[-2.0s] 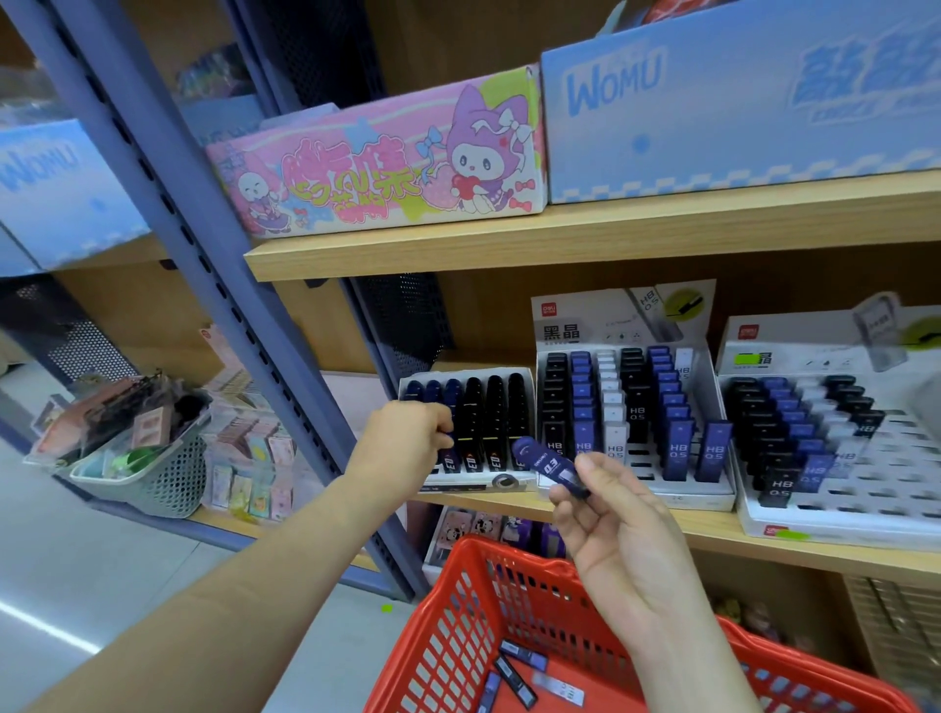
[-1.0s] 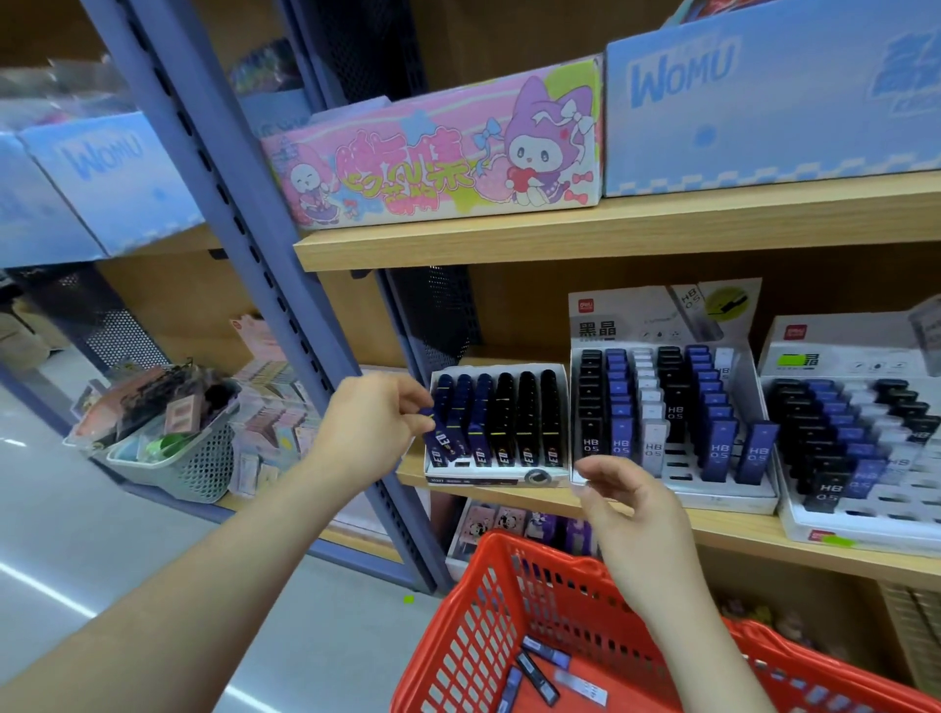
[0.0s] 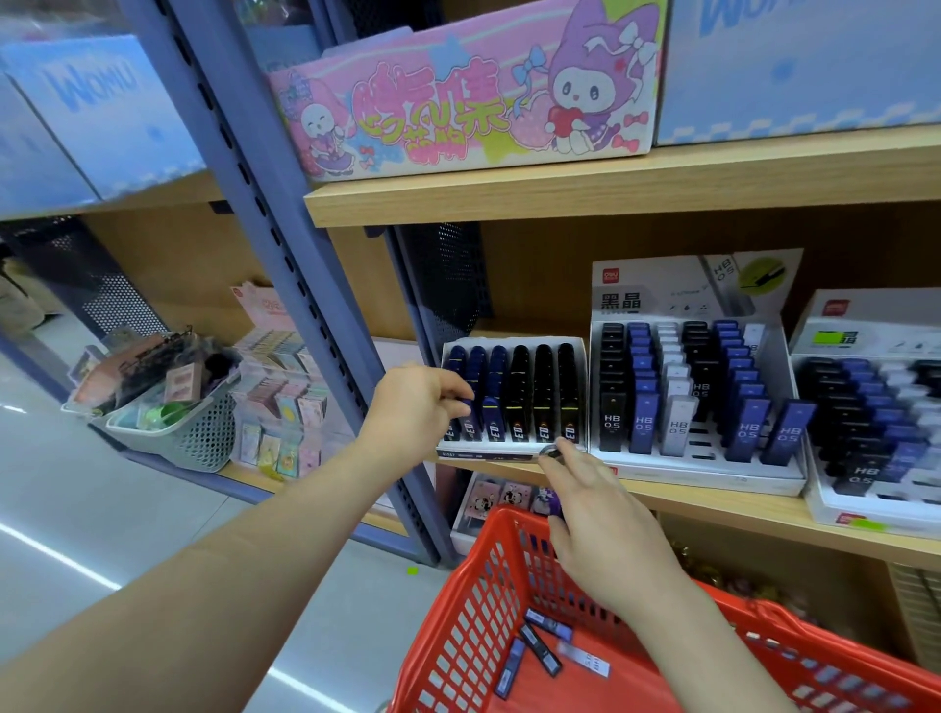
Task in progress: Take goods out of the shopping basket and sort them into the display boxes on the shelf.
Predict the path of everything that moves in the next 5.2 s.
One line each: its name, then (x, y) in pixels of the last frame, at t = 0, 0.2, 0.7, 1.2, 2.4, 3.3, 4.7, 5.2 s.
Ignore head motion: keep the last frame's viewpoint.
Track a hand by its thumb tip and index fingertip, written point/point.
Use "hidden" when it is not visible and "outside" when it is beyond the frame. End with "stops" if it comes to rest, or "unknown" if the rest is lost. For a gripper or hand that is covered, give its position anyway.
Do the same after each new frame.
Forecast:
blue HB pencil lead case: (510, 667) (510, 667) (510, 667) (510, 667) (539, 686) (578, 693) (801, 386) (933, 468)
black HB pencil lead case: (540, 648) (540, 648) (540, 648) (540, 648) outside outside (890, 507) outside
white HB pencil lead case: (584, 659) (584, 659) (584, 659) (584, 659) (580, 695) outside (917, 552) outside
blue HB pencil lead case: (548, 625) (548, 625) (548, 625) (548, 625) (578, 672) (616, 689) outside outside
left hand: (462, 402)/(469, 389) (466, 404)/(474, 389) (462, 395)/(472, 381) (527, 553)/(554, 545) (559, 712)/(521, 664) (575, 647)/(593, 652) (765, 351)/(797, 340) (933, 446)/(924, 426)
right hand: (552, 504)/(539, 434) (548, 507)/(536, 440) (553, 512)/(531, 444) (626, 663)/(604, 637) (590, 694)/(584, 657) (580, 685)/(577, 700) (870, 479)/(842, 450) outside

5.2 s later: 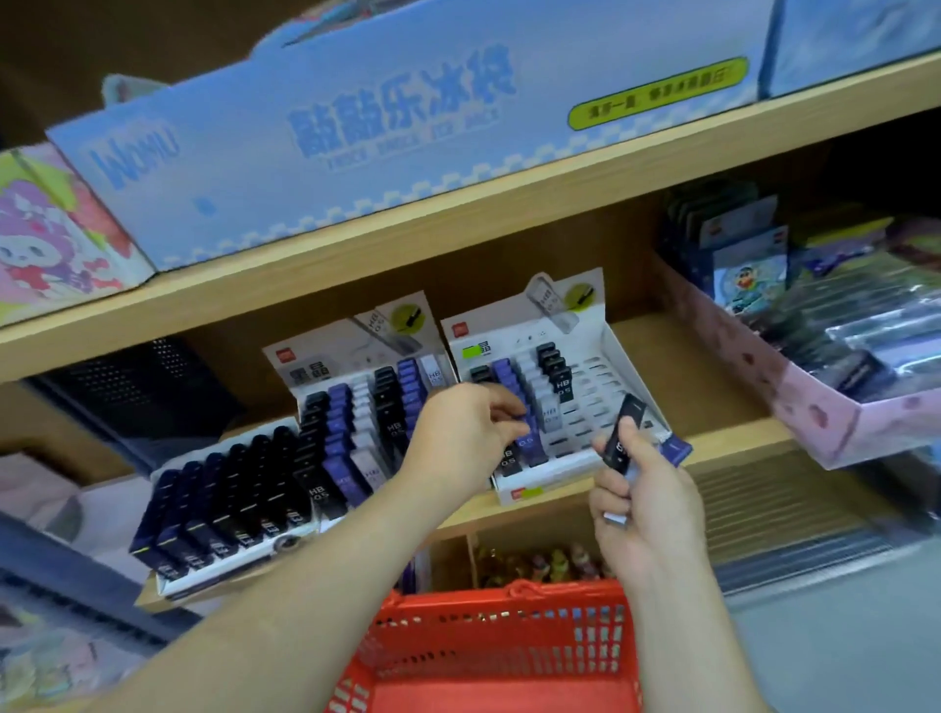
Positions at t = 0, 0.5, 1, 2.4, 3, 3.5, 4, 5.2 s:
black HB pencil lead case: (623, 434) (606, 420) (577, 420) (572, 394) stops
white HB pencil lead case: (625, 482) (626, 475) (607, 475) (628, 435) (592, 411) (555, 420) (558, 428) hidden
blue HB pencil lead case: (669, 451) (670, 442) (645, 434) (675, 451) (657, 443) (651, 459) (643, 453) (567, 427)
left hand: (525, 422)/(523, 406) (537, 419)/(540, 415) (539, 411)/(547, 413) (574, 352)/(569, 374) (555, 389)/(570, 377) (540, 394)/(550, 380) (547, 397)/(561, 401) (550, 403)/(553, 388)
right hand: (614, 421)/(606, 427) (598, 421)/(629, 428) (592, 410)/(575, 411) (644, 422)/(645, 401) (631, 418)/(620, 409) (653, 425)/(632, 410) (653, 423)/(630, 404) (654, 451)/(683, 404)

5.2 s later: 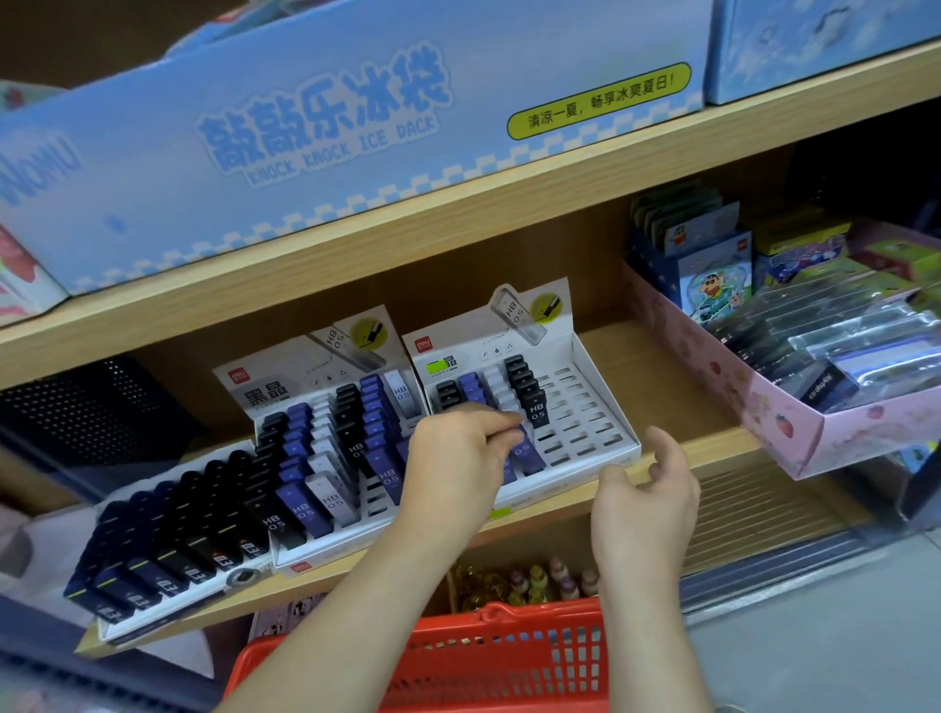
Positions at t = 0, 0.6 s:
left hand: (514, 421)/(518, 405) (524, 438)/(521, 399)
right hand: (622, 468)/(651, 417) (585, 476)/(622, 429)

